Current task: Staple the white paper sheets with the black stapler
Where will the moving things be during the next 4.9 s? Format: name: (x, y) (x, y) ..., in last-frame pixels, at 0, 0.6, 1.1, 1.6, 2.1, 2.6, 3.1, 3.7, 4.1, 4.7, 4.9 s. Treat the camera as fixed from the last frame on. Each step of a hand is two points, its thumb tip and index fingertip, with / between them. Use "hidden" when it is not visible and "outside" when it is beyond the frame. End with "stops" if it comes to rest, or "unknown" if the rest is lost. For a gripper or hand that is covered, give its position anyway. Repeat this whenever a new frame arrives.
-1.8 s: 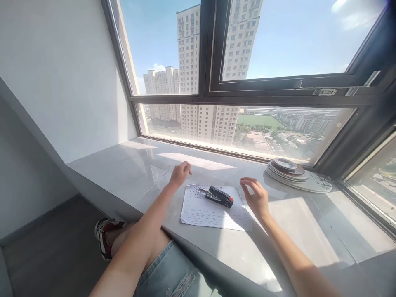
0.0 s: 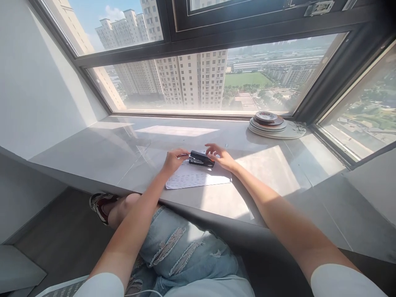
right hand: (208, 156)/(205, 147) (206, 165)/(201, 154) (207, 161)/(202, 154) stops

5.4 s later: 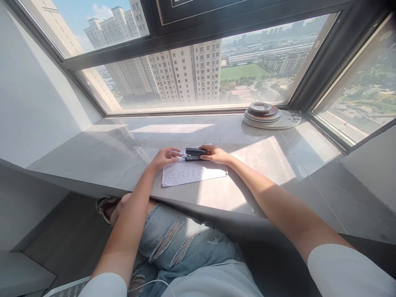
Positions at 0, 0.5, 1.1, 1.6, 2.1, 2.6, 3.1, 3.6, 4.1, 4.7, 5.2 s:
black stapler: (196, 153) (196, 154) (197, 154) (198, 154) (199, 154) (202, 154) (205, 154) (203, 155) (211, 155) stops
left hand: (180, 159)/(181, 152) (181, 160)/(183, 153) (183, 162)/(186, 153) (184, 163)/(188, 154) (184, 161)/(188, 154) (174, 155)/(174, 153) (174, 156)/(175, 151) (175, 156)/(176, 151) (173, 155)/(174, 152) (170, 153)/(170, 152) (141, 153)/(142, 152)
right hand: (202, 156)/(197, 151) (202, 156)/(197, 151) (202, 157)/(197, 151) (201, 157)/(196, 150) (201, 157)/(197, 151) (206, 159)/(205, 155) (200, 159)/(199, 151) (196, 152)/(196, 149) (219, 142)/(219, 142) (218, 145)/(217, 141) (194, 146)/(195, 140)

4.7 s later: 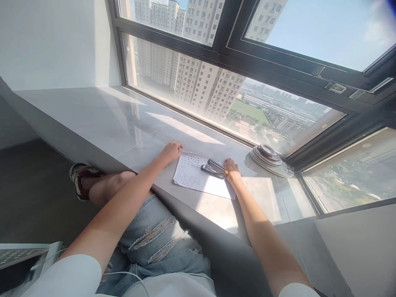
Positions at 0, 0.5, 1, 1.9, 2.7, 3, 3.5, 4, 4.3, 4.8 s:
black stapler: (215, 169) (215, 169) (215, 169) (214, 169) (246, 171) (243, 173) (243, 174) (239, 176) stops
left hand: (182, 151)/(183, 150) (156, 138)/(157, 137) (144, 137)/(147, 135) (194, 159)/(198, 158) (200, 173)/(203, 164) stops
right hand: (225, 164)/(225, 160) (205, 155)/(207, 150) (190, 151)/(194, 145) (230, 159)/(228, 155) (250, 173)/(245, 167) (245, 176)/(240, 173) (239, 177)/(238, 177) (236, 168)/(237, 177) stops

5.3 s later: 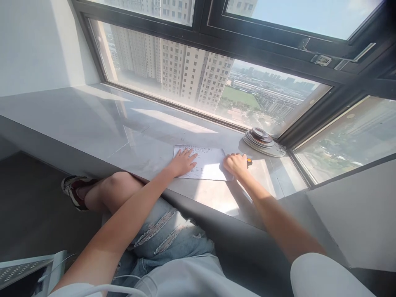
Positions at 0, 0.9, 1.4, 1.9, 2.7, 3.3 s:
black stapler: (241, 163) (241, 154) (207, 158) (209, 161) (206, 159) (200, 156)
white paper sheets with handwriting: (202, 163) (200, 164) (195, 169) stops
left hand: (195, 162)/(197, 154) (193, 162)/(196, 155) (189, 159)/(191, 155) (191, 163)/(190, 157) (193, 155)/(189, 145) (183, 146)/(188, 152)
right hand: (229, 160)/(229, 163) (239, 155)/(245, 158) (205, 160)/(210, 162) (218, 158)/(209, 154) (209, 163)/(205, 155) (208, 165)/(197, 161)

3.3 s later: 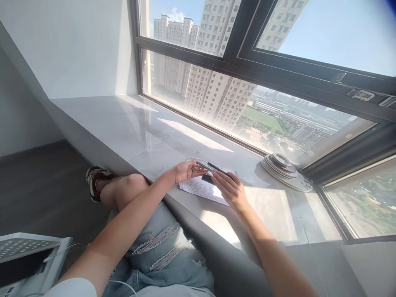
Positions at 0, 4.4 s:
left hand: (198, 160)/(203, 166) outside

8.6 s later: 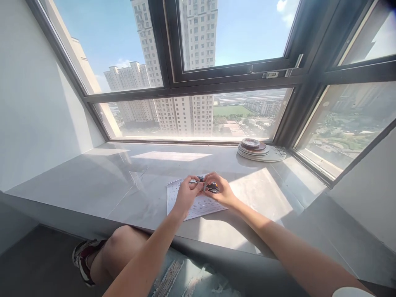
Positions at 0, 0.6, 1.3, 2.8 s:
strip of staples: (197, 182) (186, 179) (179, 180) (171, 178)
left hand: (203, 181)/(199, 180) (191, 178)/(191, 177) (181, 177)/(182, 177) (176, 175)/(177, 173)
right hand: (205, 190)/(206, 183) (217, 174)/(216, 169) (217, 174)/(217, 172) (226, 175)/(222, 172)

